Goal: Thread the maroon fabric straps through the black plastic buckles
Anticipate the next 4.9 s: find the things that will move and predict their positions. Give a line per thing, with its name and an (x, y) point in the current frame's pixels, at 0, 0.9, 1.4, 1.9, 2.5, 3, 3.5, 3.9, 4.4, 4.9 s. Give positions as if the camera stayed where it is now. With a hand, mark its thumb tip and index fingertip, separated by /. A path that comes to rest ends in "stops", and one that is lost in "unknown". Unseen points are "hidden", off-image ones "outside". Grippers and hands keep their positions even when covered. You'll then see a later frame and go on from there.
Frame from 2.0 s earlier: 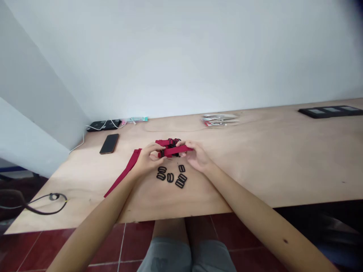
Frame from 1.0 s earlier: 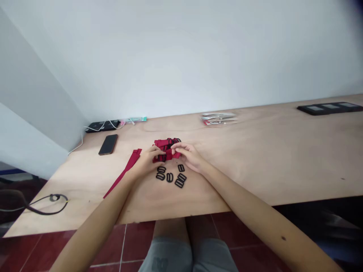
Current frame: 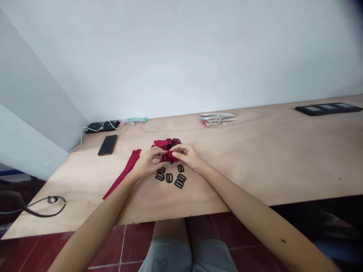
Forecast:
maroon fabric strap: (170, 156) (169, 158) (170, 159) (170, 158) (164, 157) (170, 152) (171, 152) (168, 152) (162, 156) (162, 159)
black plastic buckle: (166, 157) (168, 159) (169, 160) (169, 159) (166, 157) (162, 154) (164, 155) (161, 151) (168, 155) (169, 157)
left hand: (166, 163)/(168, 154) (170, 164)/(173, 155) (171, 166)/(172, 155) (171, 166)/(170, 155) (166, 160)/(170, 153) (167, 160)/(167, 152) (169, 159)/(168, 152) (167, 155)/(165, 148) (171, 161)/(168, 153) (169, 162)/(168, 155)
right hand: (172, 153)/(171, 151) (171, 159)/(172, 149) (171, 158)/(172, 149) (171, 157)/(170, 149) (167, 157)/(172, 158) (179, 149)/(180, 149) (182, 147)/(184, 148) (177, 146)/(177, 146) (170, 154)/(171, 153) (169, 156)/(170, 155)

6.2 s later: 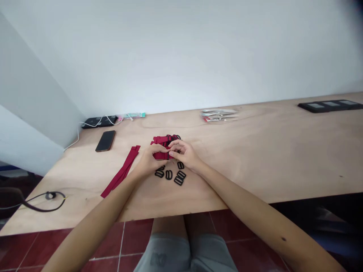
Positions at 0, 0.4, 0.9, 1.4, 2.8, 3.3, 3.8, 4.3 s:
maroon fabric strap: (162, 156) (165, 151) (172, 153) (165, 148) stops
black plastic buckle: (168, 155) (169, 150) (167, 153) (174, 145) stops
maroon fabric strap: (123, 171) (123, 171) (123, 171) (123, 171) (132, 155) (130, 161) (130, 166) (137, 164)
black plastic buckle: (180, 165) (180, 165) (180, 165) (180, 165) (180, 165) (180, 165) (180, 163) (179, 158)
left hand: (170, 160)/(168, 152) (166, 150)/(165, 152) (167, 152)/(166, 155) (156, 143)/(158, 147) (138, 153)/(141, 151) (134, 160)/(134, 154) (145, 155)/(150, 158) (166, 154)/(169, 156)
right hand: (169, 152)/(170, 147) (171, 148)/(172, 146) (168, 157)/(165, 151) (171, 148)/(173, 142) (173, 146)/(172, 147) (178, 149)/(189, 160) (182, 166)/(177, 162) (181, 157)/(177, 156)

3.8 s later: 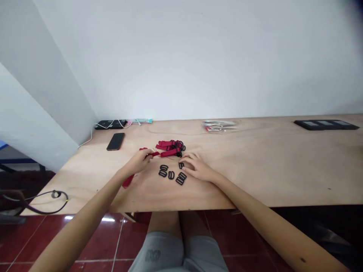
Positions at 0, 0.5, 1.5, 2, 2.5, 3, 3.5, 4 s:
maroon fabric strap: (138, 163) (144, 162) (149, 159) stops
black plastic buckle: (181, 165) (181, 160) (175, 158) stops
left hand: (151, 156)/(154, 159) (170, 156)/(171, 159) (174, 159)/(173, 163) (173, 158)/(172, 163) (172, 158)/(170, 164) (173, 158)/(172, 163) stops
right hand: (183, 168)/(179, 164) (182, 160)/(179, 158) (176, 156)/(174, 155) stops

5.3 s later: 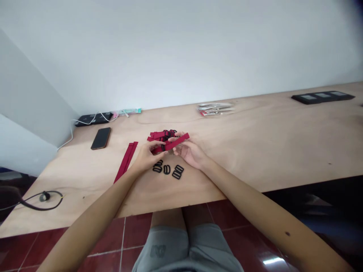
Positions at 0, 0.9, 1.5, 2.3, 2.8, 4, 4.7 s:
maroon fabric strap: (174, 143) (170, 147) (162, 151) (166, 149) (169, 148) (162, 145) (163, 153)
black plastic buckle: (163, 148) (163, 147) (166, 150) (173, 149) (156, 149) hidden hidden
black plastic buckle: (166, 169) (166, 169) (166, 169) (166, 169) (166, 169) (170, 153) (170, 151)
left hand: (168, 151)/(167, 144) (165, 152)/(164, 143) (164, 154)/(166, 147) (172, 160)/(177, 155) (157, 153)/(164, 145) (159, 146)/(158, 152) (161, 153)/(159, 158)
right hand: (179, 141)/(177, 136) (176, 143)/(176, 140) (171, 146)/(172, 145) (167, 162)/(167, 149) (170, 149)/(171, 152) (168, 154)/(169, 147) (170, 151)/(166, 147)

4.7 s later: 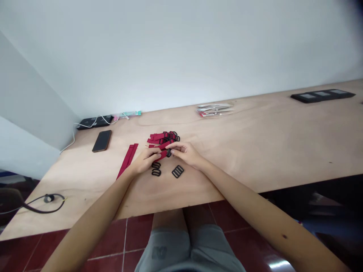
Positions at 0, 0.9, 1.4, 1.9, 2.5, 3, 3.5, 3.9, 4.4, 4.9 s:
maroon fabric strap: (163, 154) (164, 162) (166, 157) (172, 146) (173, 151) (171, 149) (169, 150) (168, 149) (172, 145) (171, 150)
black plastic buckle: (169, 153) (165, 161) (168, 158) (165, 152) (167, 159) (162, 155) (163, 152) stops
left hand: (161, 154)/(159, 160) (164, 161)/(159, 165) (166, 157)/(164, 161) (163, 154)/(164, 147) (166, 161)/(166, 154) (161, 149)/(165, 150) (168, 157)/(169, 148) (167, 156)/(165, 147) stops
right hand: (170, 152)/(166, 148) (167, 159)/(165, 153) (168, 156)/(169, 153) (181, 142)/(181, 140) (174, 147)/(177, 146) (176, 146)/(180, 143) (173, 147)/(173, 143) (173, 146)/(174, 143) (177, 142)/(179, 140) (175, 143)/(175, 140)

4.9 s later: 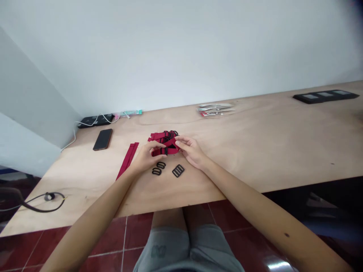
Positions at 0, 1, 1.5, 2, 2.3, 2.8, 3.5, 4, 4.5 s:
maroon fabric strap: (171, 150) (170, 155) (170, 155) (167, 154) (162, 153) (161, 152) (171, 144) (168, 151) (164, 153)
left hand: (167, 155)/(166, 147) (168, 156)/(167, 148) (168, 158)/(168, 149) (171, 161)/(169, 151) (171, 157)/(170, 149) (169, 155)/(167, 149) (166, 153)/(163, 145) (167, 156)/(168, 148) (167, 158)/(165, 147)
right hand: (176, 142)/(175, 139) (170, 153)/(168, 143) (170, 153)/(166, 143) (169, 155)/(167, 144) (167, 162)/(173, 148) (165, 158)/(172, 155) (178, 142)/(176, 141) (174, 143)/(175, 143) (167, 154)/(166, 145)

